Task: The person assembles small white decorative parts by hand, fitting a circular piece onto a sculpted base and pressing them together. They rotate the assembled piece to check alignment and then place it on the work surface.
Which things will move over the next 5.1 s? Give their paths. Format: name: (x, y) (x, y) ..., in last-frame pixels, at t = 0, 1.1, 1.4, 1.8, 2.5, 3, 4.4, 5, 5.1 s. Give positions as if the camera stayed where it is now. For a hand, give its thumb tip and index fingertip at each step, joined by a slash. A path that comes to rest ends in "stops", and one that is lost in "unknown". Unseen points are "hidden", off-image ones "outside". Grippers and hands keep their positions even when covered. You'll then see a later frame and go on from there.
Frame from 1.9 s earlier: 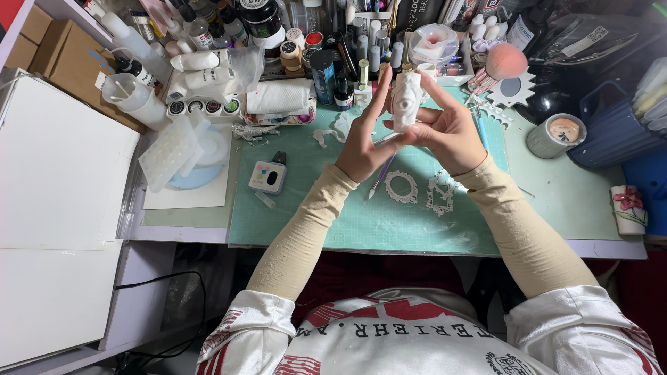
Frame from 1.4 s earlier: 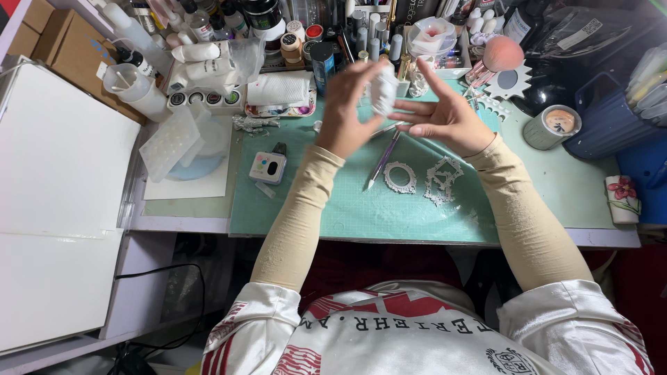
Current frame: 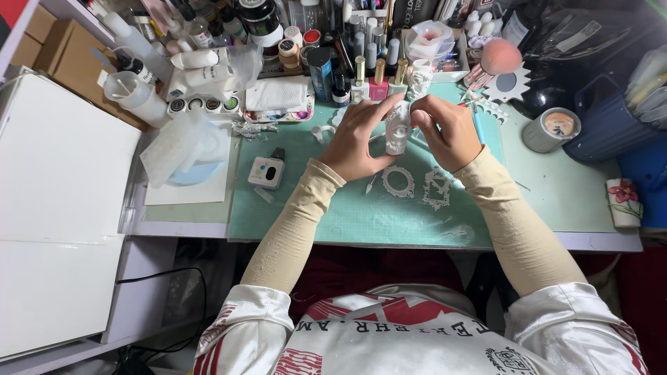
white sculpted cylindrical base: (397, 125) (397, 126) (392, 118) (383, 105) (390, 110) (392, 111) (407, 124) stops
white ornate oval frame: (398, 127) (398, 130) (393, 134) (417, 186) (425, 162) stops
white ornate rectangular frame: (437, 191) (437, 191) (437, 191) (437, 191) (437, 191) (437, 191) (401, 125) stops
left hand: (397, 156)/(400, 93) (393, 152)/(397, 88) (395, 142)/(388, 81) (393, 130)/(372, 69) (396, 136)/(383, 76) (396, 137)/(386, 78) (413, 170)/(405, 88) (416, 154)/(405, 90) (416, 154)/(405, 90)
right hand: (417, 113)/(417, 114) (407, 126)/(413, 121) (405, 143)/(411, 138) (425, 175)/(422, 176) (462, 172)/(460, 162) (458, 179)/(456, 160) (418, 110)/(409, 92) (415, 108)/(404, 87) (413, 109)/(404, 85)

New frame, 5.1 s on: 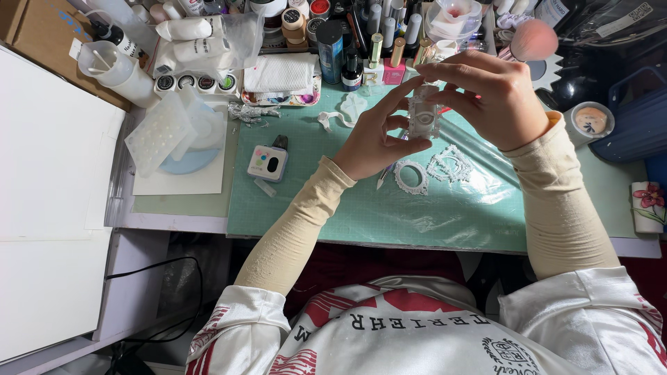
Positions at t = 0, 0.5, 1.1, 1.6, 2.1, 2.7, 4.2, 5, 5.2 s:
white sculpted cylindrical base: (422, 112) (420, 104) (417, 102) (414, 102) (410, 103) (411, 91) (411, 97) (410, 99) (409, 102)
white ornate rectangular frame: (423, 114) (421, 107) (418, 105) (415, 103) stops
left hand: (428, 147)/(420, 76) (424, 136)/(417, 69) (421, 133)/(413, 67) (394, 99)/(406, 63) (395, 98)/(405, 65) (415, 126)/(397, 54) (393, 98)/(400, 62) (395, 100)/(402, 66) (395, 99)/(403, 68)
right hand: (430, 98)/(422, 71) (448, 95)/(446, 77) (438, 104)/(440, 90) (423, 125)/(434, 76) (416, 126)/(419, 84) (448, 97)/(436, 88) (418, 118)/(432, 65) (440, 96)/(432, 91) (430, 99)/(427, 100)

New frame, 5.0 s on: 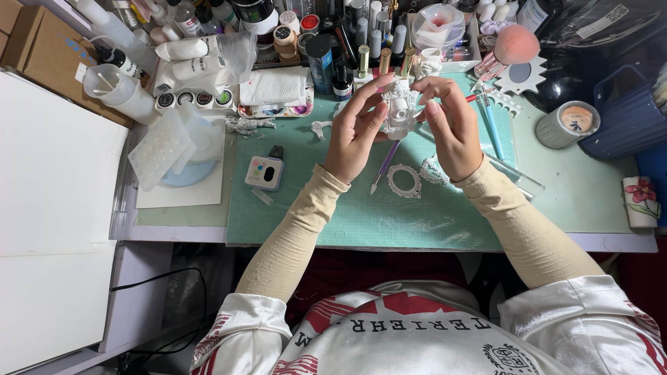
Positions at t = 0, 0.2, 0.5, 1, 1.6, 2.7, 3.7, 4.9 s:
white ornate rectangular frame: (401, 107) (400, 109) (402, 112) (400, 116) (395, 114) (405, 110) (405, 108) (443, 172)
left hand: (384, 109)/(389, 76) (384, 108)/(391, 78) (388, 111)/(396, 85) (387, 111)/(395, 87) (380, 107)/(387, 81) (405, 138)/(391, 76) (405, 133)/(400, 86) (403, 135)/(393, 78)
right hand: (428, 103)/(420, 99) (419, 106)/(416, 107) (418, 107)/(413, 107) (416, 111)/(411, 111) (396, 143)/(407, 96) (415, 126)/(410, 82) (436, 98)/(424, 81) (448, 164)/(445, 151)

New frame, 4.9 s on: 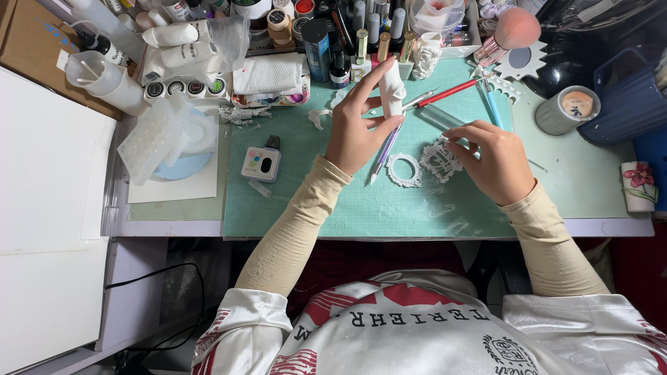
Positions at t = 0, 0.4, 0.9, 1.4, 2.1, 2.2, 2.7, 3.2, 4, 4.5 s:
white ornate oval frame: (403, 170) (403, 170) (403, 170) (403, 170) (403, 170) (404, 171) (424, 94) (428, 57) (430, 60) (418, 70)
white ornate rectangular frame: (442, 157) (440, 167) (440, 160) (450, 164) (454, 167) (454, 168) stops
left hand: (402, 119)/(391, 59) (402, 120)/(389, 61) (402, 121)/(390, 62) (402, 120)/(389, 61) (401, 116)/(381, 54) (401, 114)/(378, 53) stops
right hand: (447, 150)/(444, 136) (442, 163)/(436, 146) (446, 158)/(435, 142) (445, 158)/(439, 145) (415, 164)/(410, 149) (407, 167)/(405, 152) (453, 92)/(445, 82) (450, 68)/(450, 47) (441, 82)/(457, 48) (425, 95)/(445, 69)

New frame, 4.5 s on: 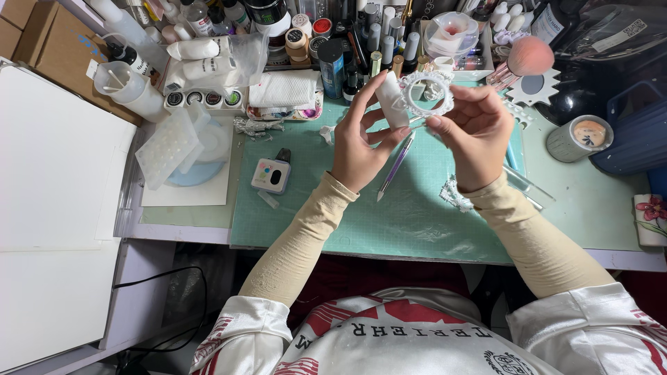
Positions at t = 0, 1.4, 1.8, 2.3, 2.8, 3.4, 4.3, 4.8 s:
white sculpted cylindrical base: (392, 100) (403, 105) (399, 107) (401, 111) (405, 111) (406, 110) (412, 108) (412, 105)
white ornate oval frame: (426, 94) (404, 105) (401, 112) (403, 117) (405, 117) (406, 116) (410, 117) (412, 114)
left hand: (408, 133)/(383, 76) (388, 116)/(384, 78) (383, 115)/(378, 75) (383, 116)/(382, 76) (390, 124)/(393, 89) (407, 145)/(399, 88) (410, 145)/(400, 85) (411, 137)/(393, 79)
right hand: (432, 117)/(452, 94) (397, 133)/(425, 113) (413, 130)/(416, 97) (419, 131)/(418, 96) (418, 130)/(419, 96) (416, 136)/(423, 101) (420, 135)/(432, 99) (419, 135)/(428, 101)

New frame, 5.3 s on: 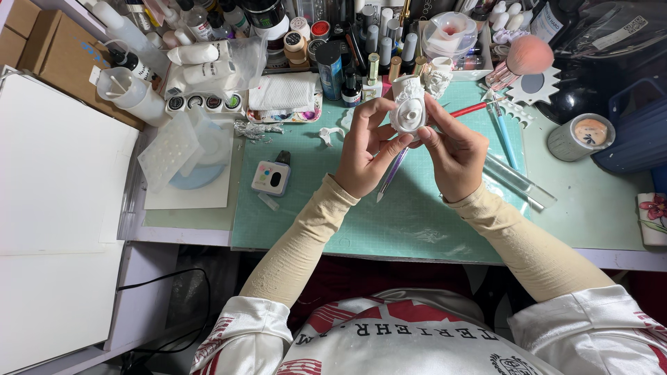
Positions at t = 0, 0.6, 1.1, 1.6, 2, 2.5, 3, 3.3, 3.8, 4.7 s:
white sculpted cylindrical base: (409, 106) (410, 109) (408, 108) (409, 111) (409, 113) (409, 114) (406, 113) (401, 109) (405, 117) (401, 132)
white ornate oval frame: (410, 115) (411, 115) (409, 115) (410, 119) (410, 121) (410, 121) (407, 118) (402, 113) (407, 118) (402, 132)
left hand: (407, 139)/(395, 104) (395, 129)/(398, 109) (397, 136)/(396, 105) (394, 132)/(397, 106) (392, 130)/(395, 109) (393, 131)/(395, 105) (393, 132)/(401, 90) (395, 130)/(398, 90) (402, 136)/(398, 91) (401, 151)/(402, 111)
right hand: (421, 131)/(427, 98) (420, 133)/(434, 90) (415, 137)/(425, 91) (429, 125)/(424, 96) (428, 127)/(422, 99) (415, 142)/(421, 94) (415, 141)/(415, 96) (417, 128)/(407, 90) (410, 141)/(411, 103) (413, 146)/(417, 114)

